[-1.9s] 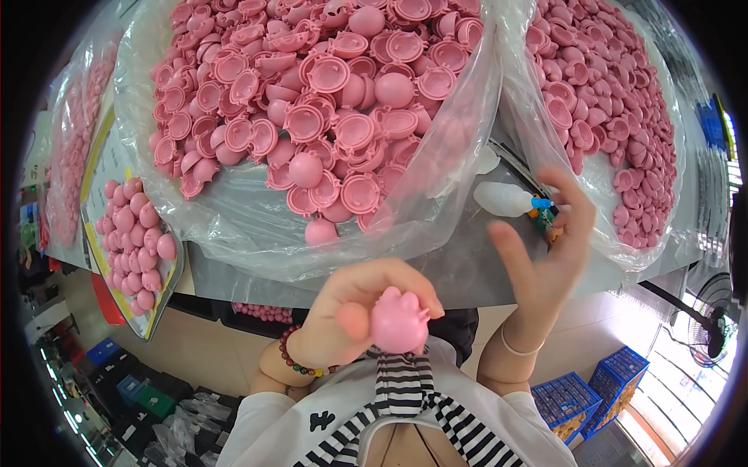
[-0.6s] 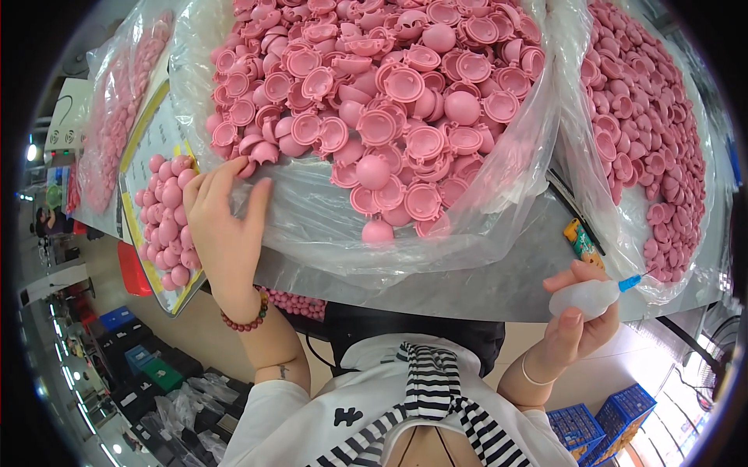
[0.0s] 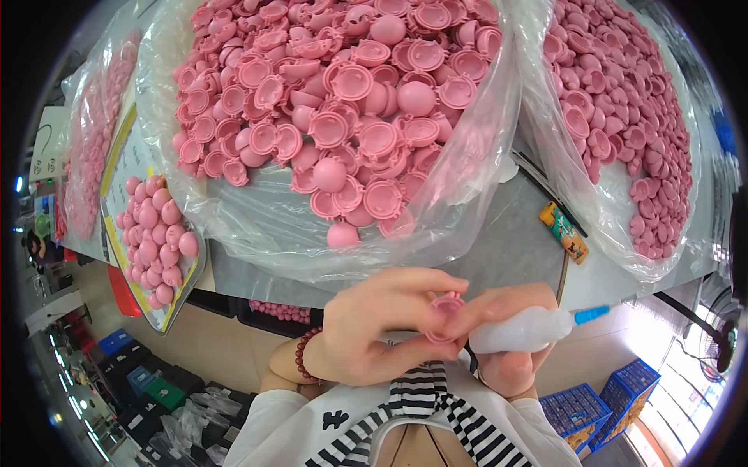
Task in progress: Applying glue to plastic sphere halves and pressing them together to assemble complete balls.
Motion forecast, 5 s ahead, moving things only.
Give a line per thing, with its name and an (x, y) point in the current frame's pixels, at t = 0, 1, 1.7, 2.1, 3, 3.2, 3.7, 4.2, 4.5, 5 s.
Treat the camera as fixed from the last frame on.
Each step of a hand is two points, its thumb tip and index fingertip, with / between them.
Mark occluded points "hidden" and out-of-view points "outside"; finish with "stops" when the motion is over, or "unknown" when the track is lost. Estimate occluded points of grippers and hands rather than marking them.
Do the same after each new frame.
glue bottle with blue nozzle: (528, 330) (536, 372) (551, 361) (574, 334) (507, 215) stops
pink rimmed half shell: (445, 318) (457, 308) (458, 311) (450, 301) (460, 339) (456, 331) (460, 331) (453, 323) (465, 315) (471, 322)
small pink dome half: hidden hidden hidden hidden hidden hidden (556, 286) (495, 285) (522, 311) (484, 318)
left hand: (449, 355)/(450, 319) (435, 338)/(457, 278) (441, 339)/(460, 285) (441, 320)/(450, 289) (439, 386)/(459, 301) (444, 371)/(455, 291) (435, 346)/(466, 285) (419, 332)/(457, 283) (454, 354)/(460, 285) (458, 339)/(472, 296)
right hand: (518, 374)/(491, 305) (515, 440)/(521, 339) (538, 435)/(541, 321) (566, 382)/(578, 291) (604, 198)/(608, 170) (599, 197)/(604, 176) (564, 278)/(562, 270) (494, 301)/(506, 268) (504, 311)/(525, 289) (473, 323)/(497, 317)

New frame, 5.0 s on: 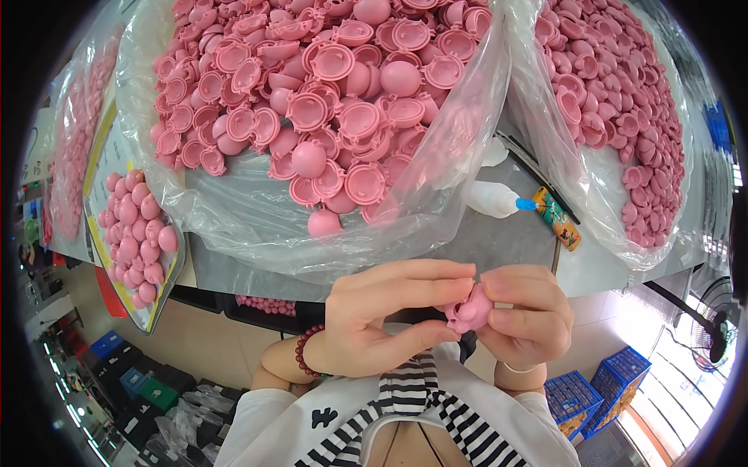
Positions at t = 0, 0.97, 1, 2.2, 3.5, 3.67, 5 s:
glue bottle with blue nozzle: (497, 200) (497, 200) (497, 200) (512, 254) (505, 265) (501, 267) (583, 350)
pink rimmed half shell: (459, 313) (444, 313) (444, 312) (414, 339) (122, 259) hidden hidden
small pink dome half: (473, 308) (453, 312) (453, 311) (414, 335) (122, 259) hidden hidden
pink rimmed half shell: (213, 161) (213, 161) (213, 161) (213, 161) (213, 161) (213, 161) (453, 297)
left hand: (447, 331)/(460, 285) (454, 335)/(463, 281) (453, 334)/(462, 279) (392, 380)/(442, 312) (128, 229)/(112, 220) (175, 198)/(151, 183) (439, 337)/(436, 264)
right hand: (462, 314)/(488, 307) (459, 323)/(471, 321) (459, 320)/(473, 316) (494, 269)/(512, 232) (489, 281)/(505, 239) (488, 282)/(503, 240) (568, 421)/(574, 325)

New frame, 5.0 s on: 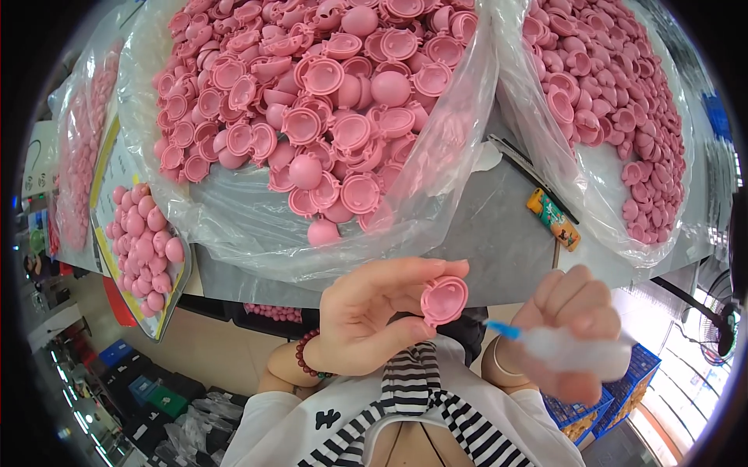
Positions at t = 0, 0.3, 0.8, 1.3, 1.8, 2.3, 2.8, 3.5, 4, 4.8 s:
glue bottle with blue nozzle: (569, 350) (532, 373) (524, 357) (530, 351) (486, 209) stops
pink rimmed half shell: (444, 300) (442, 301) (438, 302) (434, 299) (435, 342) (435, 334) (448, 319) (441, 297) (458, 313) (451, 312)
small pink dome half: hidden hidden hidden hidden hidden hidden (619, 196) (498, 273) (471, 310) (457, 310)
right hand: (563, 421)/(565, 325) (523, 444)/(517, 339) (522, 438)/(516, 325) (524, 430)/(518, 309) (481, 231)/(512, 192) (586, 170)/(586, 141) (604, 207)/(608, 193) (496, 288)/(501, 254) (458, 315)/(479, 296) (453, 328)/(467, 324)

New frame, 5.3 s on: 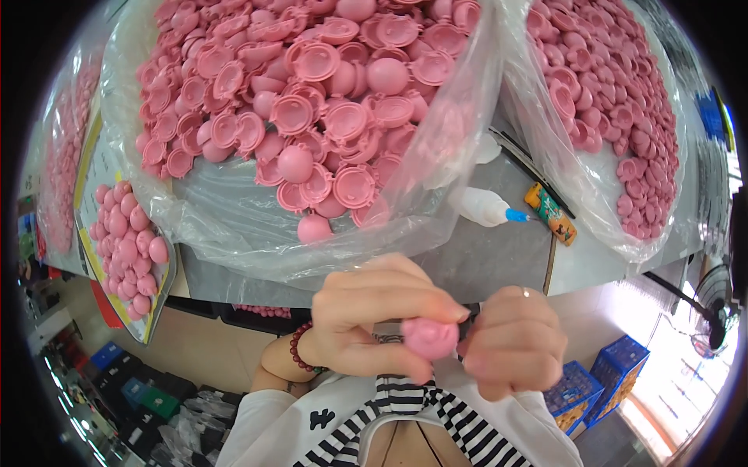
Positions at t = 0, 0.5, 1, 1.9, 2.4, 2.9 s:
pink rimmed half shell: (430, 339) (332, 334) (361, 322) (105, 246) hidden hidden
small pink dome half: (435, 334) (333, 331) (361, 318) (105, 246) hidden hidden
left hand: (424, 384)/(445, 305) (266, 377)/(328, 307) (298, 361)/(375, 292) (109, 241)/(99, 232) (118, 322)/(102, 287) outside
right hand: (455, 341)/(467, 349) (451, 395)/outside (532, 274)/(584, 221) outside (466, 300)/(492, 312) (468, 257)/(495, 276)

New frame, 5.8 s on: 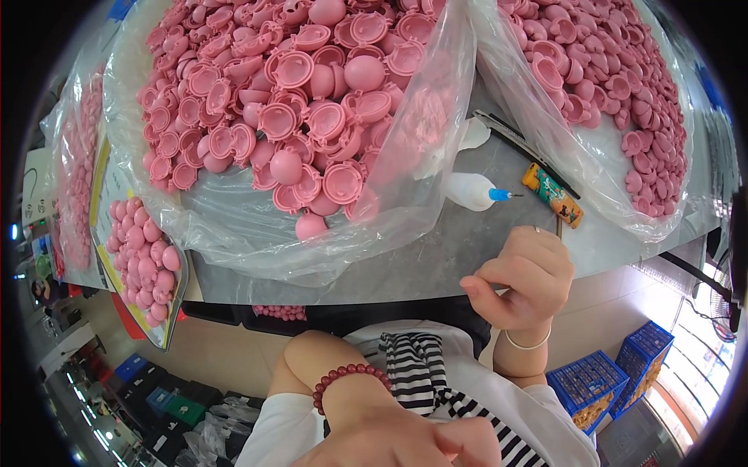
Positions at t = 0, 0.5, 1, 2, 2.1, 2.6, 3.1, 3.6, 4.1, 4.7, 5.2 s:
left hand: (396, 450)/(365, 435) outside outside/(436, 441) outside outside outside outside (529, 465)/(525, 441) (571, 451)/(586, 425) (468, 373)/(481, 355) (448, 366)/(443, 358)

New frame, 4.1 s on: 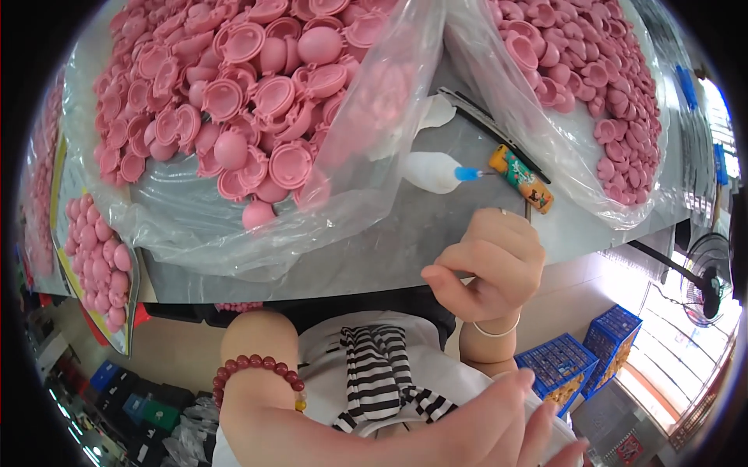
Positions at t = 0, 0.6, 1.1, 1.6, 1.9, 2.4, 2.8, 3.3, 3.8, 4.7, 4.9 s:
left hand: (566, 436)/(579, 409) (444, 360)/(458, 341) (422, 354)/(418, 345) (419, 374)/(400, 352) (429, 378)/(409, 358) (429, 369)/(416, 355) (427, 374)/(409, 352) (431, 360)/(412, 346) (429, 362)/(408, 342) (428, 353)/(395, 336) (414, 360)/(384, 345)
right hand: (436, 252)/(468, 258) (400, 359)/(415, 349) (400, 351)/(405, 341) (398, 355)/(400, 348) (397, 358)/(395, 355) (398, 356)/(393, 356) (399, 354)/(397, 352) (401, 348)/(399, 348) (402, 346)/(403, 346) (398, 340)/(398, 338) (404, 331)/(417, 328)

